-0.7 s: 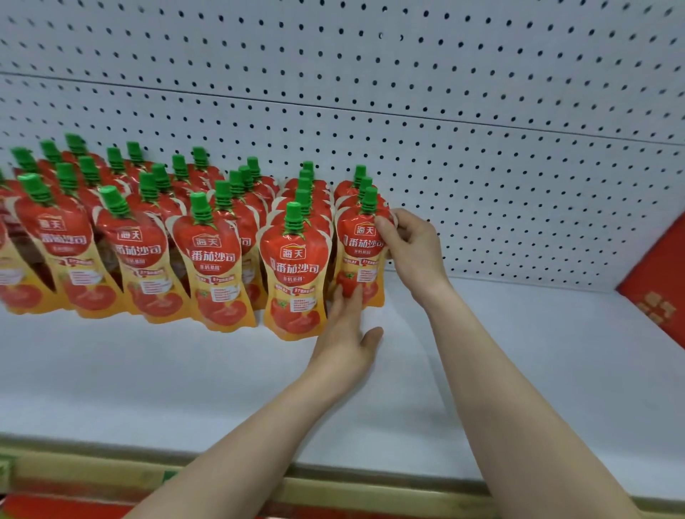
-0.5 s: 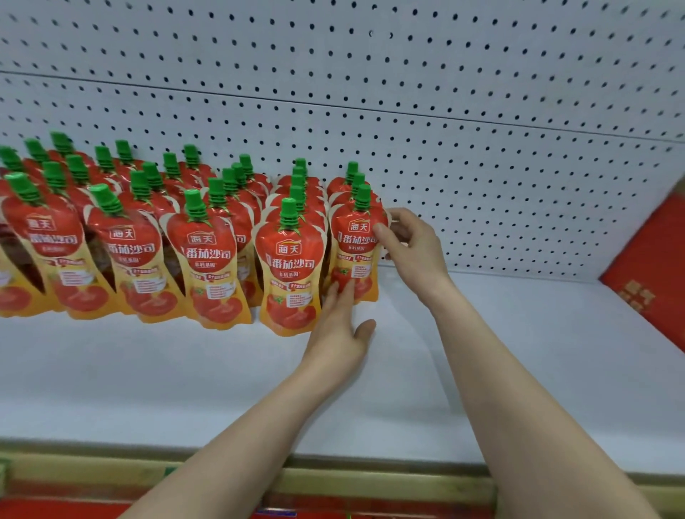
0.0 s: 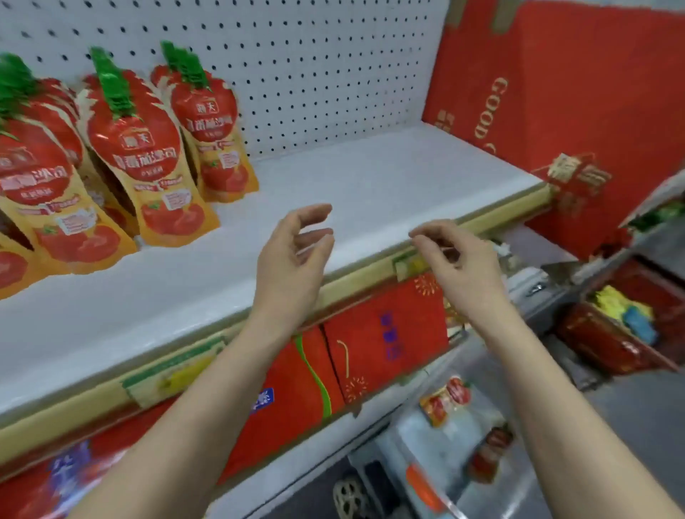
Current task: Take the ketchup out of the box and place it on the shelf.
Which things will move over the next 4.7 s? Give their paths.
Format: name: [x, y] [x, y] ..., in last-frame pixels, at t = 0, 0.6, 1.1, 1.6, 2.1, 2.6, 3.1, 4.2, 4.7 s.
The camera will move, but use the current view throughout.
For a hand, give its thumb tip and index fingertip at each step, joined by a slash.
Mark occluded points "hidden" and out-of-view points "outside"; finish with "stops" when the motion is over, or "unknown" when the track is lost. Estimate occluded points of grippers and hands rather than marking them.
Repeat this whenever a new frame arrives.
red ketchup pouch with green cap: [445, 400] [445, 400] [455, 404] [449, 420] [441, 420] [374, 365] [154, 238] [191, 197] [250, 161]
red ketchup pouch with green cap: [490, 453] [490, 453] [465, 432] [471, 439] [488, 434] [434, 356] [269, 177] [197, 128] [197, 128]
left hand: [326, 236]/[332, 210] [465, 402]/[477, 390] [444, 420]/[443, 395] [448, 427]/[439, 409] [450, 411]/[442, 412] [375, 366]/[375, 349] [146, 230]/[143, 216] [185, 186]/[179, 173] [123, 127]/[81, 57]
right hand: [420, 239]/[412, 240] [496, 436]/[501, 441] [481, 443]/[503, 438] [466, 429]/[478, 435] [485, 409]/[487, 408] [423, 323]/[421, 303] [271, 157]/[267, 146] [187, 104]/[193, 121] [239, 116]/[238, 111]

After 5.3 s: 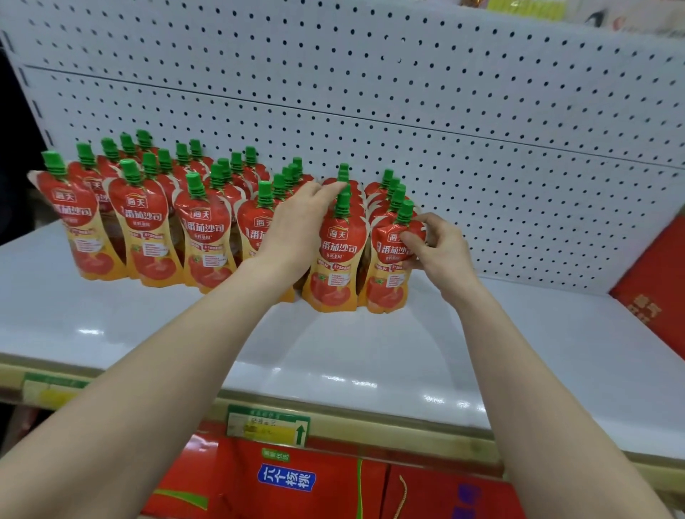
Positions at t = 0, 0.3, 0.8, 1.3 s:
left hand: [314, 215]/[339, 174] [322, 212]/[338, 172] [269, 199]/[263, 147] [275, 201]/[276, 165]
right hand: [405, 232]/[406, 219] [399, 231]/[401, 220] [359, 208]/[358, 196] [336, 220]/[343, 197]

